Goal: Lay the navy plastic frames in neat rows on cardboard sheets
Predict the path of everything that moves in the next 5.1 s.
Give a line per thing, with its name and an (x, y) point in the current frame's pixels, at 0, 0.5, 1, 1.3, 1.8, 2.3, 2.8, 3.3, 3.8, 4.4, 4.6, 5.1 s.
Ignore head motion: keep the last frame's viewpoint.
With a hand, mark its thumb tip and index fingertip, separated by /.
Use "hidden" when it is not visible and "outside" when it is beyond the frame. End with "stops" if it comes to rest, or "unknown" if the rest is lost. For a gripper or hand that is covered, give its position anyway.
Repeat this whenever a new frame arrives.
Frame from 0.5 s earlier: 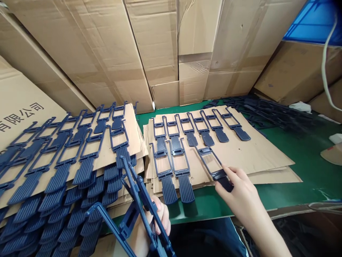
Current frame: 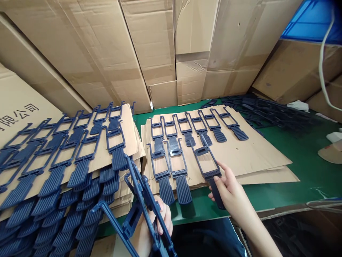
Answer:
bunch of navy plastic frames: (143, 211) (149, 210) (152, 210) (158, 211) (162, 215) (150, 218) (155, 218) (162, 220) hidden hidden hidden hidden
navy plastic frame: (209, 171) (201, 169) (197, 167) stops
navy plastic frame: hidden hidden hidden hidden (179, 201) (225, 153) (220, 167) (219, 165) stops
navy plastic frame: hidden hidden hidden hidden hidden hidden hidden (174, 209) (211, 173) (240, 163) stops
navy plastic frame: hidden hidden hidden hidden hidden (145, 234) (147, 233) (151, 238) (173, 211) (155, 199) (156, 198) (168, 200)
left hand: (155, 200)/(158, 212) (160, 203)/(165, 212) (166, 201)/(170, 212) (169, 196)/(173, 196) (161, 190)/(166, 178) (158, 199)/(154, 176) (163, 196)/(162, 179) (163, 195)/(164, 175) (179, 171)/(172, 158) (162, 168)/(165, 175) (160, 168)/(164, 173) (168, 163)/(177, 172)
right hand: (214, 175)/(215, 163) (209, 170)/(209, 159) (211, 167)/(205, 157) (197, 179)/(192, 175) (187, 230)/(193, 226) (240, 183)/(230, 166) (228, 182)/(229, 167) (228, 182)/(229, 168) (216, 195)/(207, 193) (248, 179)/(246, 164) (247, 177)/(244, 164) (250, 173)/(253, 162)

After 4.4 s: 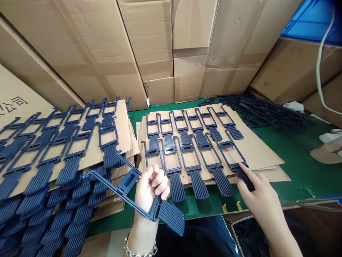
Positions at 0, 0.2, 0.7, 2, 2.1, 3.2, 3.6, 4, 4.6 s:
navy plastic frame: (192, 166) (192, 166) (192, 166) (192, 166) (192, 166) (192, 166) (204, 168) (204, 169) (204, 164)
navy plastic frame: (214, 164) (214, 164) (214, 164) (214, 164) (214, 164) (214, 164) (226, 167) (226, 167) (225, 162)
navy plastic frame: (234, 162) (233, 161) (232, 161) (232, 161) (232, 161) (232, 161) (246, 164) (247, 165) (245, 160)
navy plastic frame: (144, 200) (146, 199) (157, 201) (257, 157) (256, 157) (253, 158) (269, 162) (270, 164) (272, 160)
cardboard sheet: (208, 145) (208, 145) (208, 145) (208, 145) (208, 145) (202, 143) (213, 145) (213, 144) (214, 140)
left hand: (155, 167)/(157, 174) (152, 167)/(156, 172) (161, 162)/(168, 172) (178, 166)/(167, 152) unknown
right hand: (241, 178)/(240, 164) (240, 176)/(237, 163) (243, 173)/(246, 162) (257, 167)/(259, 156) (257, 167)/(260, 156) unknown

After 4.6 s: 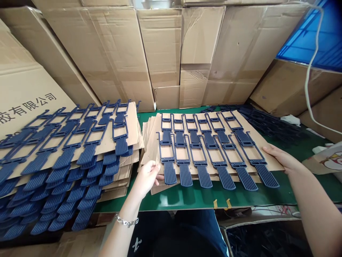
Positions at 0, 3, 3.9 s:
cardboard sheet: (211, 141) (102, 125) (102, 125)
stack of cardboard sheets: (149, 146) (149, 146) (207, 128)
right hand: (260, 149)/(258, 145) (237, 177)/(235, 165) (239, 170)/(245, 153)

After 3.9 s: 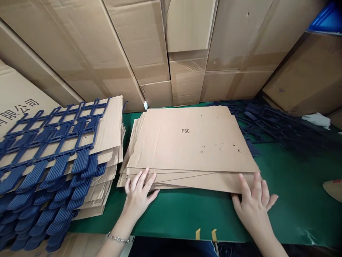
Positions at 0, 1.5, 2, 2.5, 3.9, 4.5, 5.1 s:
stack of cardboard sheets: (191, 146) (185, 150) stops
bunch of navy plastic frames: hidden hidden hidden hidden (247, 122) (247, 115) hidden

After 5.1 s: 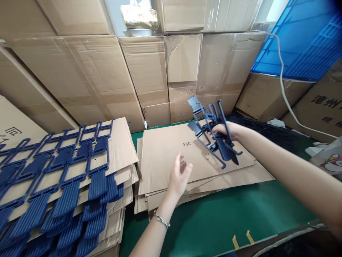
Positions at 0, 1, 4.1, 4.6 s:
left hand: (189, 164)/(180, 152) (177, 159)/(175, 155) (179, 156)/(173, 158) (178, 156)/(172, 158)

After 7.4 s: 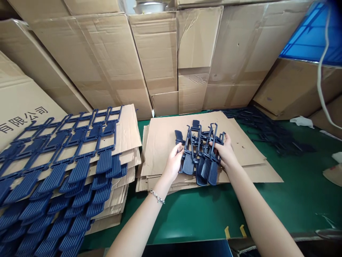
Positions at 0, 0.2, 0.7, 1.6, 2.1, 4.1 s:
bunch of navy plastic frames: (196, 153) (201, 152) (202, 152) (202, 153) (201, 153) (206, 150)
bunch of navy plastic frames: (212, 154) (216, 154) (222, 154) (221, 154) (220, 155) (227, 152)
navy plastic frame: (181, 146) (190, 146) (178, 145) (177, 158) (169, 152) (162, 130)
left hand: (182, 152)/(181, 143) (191, 151)/(192, 142) (176, 147)/(175, 138) (182, 158)/(182, 151) (174, 176)/(175, 157) (226, 167)/(211, 146)
right hand: (209, 142)/(226, 133) (214, 142)/(229, 132) (222, 144)/(232, 130) (220, 144)/(229, 130) (220, 144)/(228, 129) (231, 141)/(245, 129)

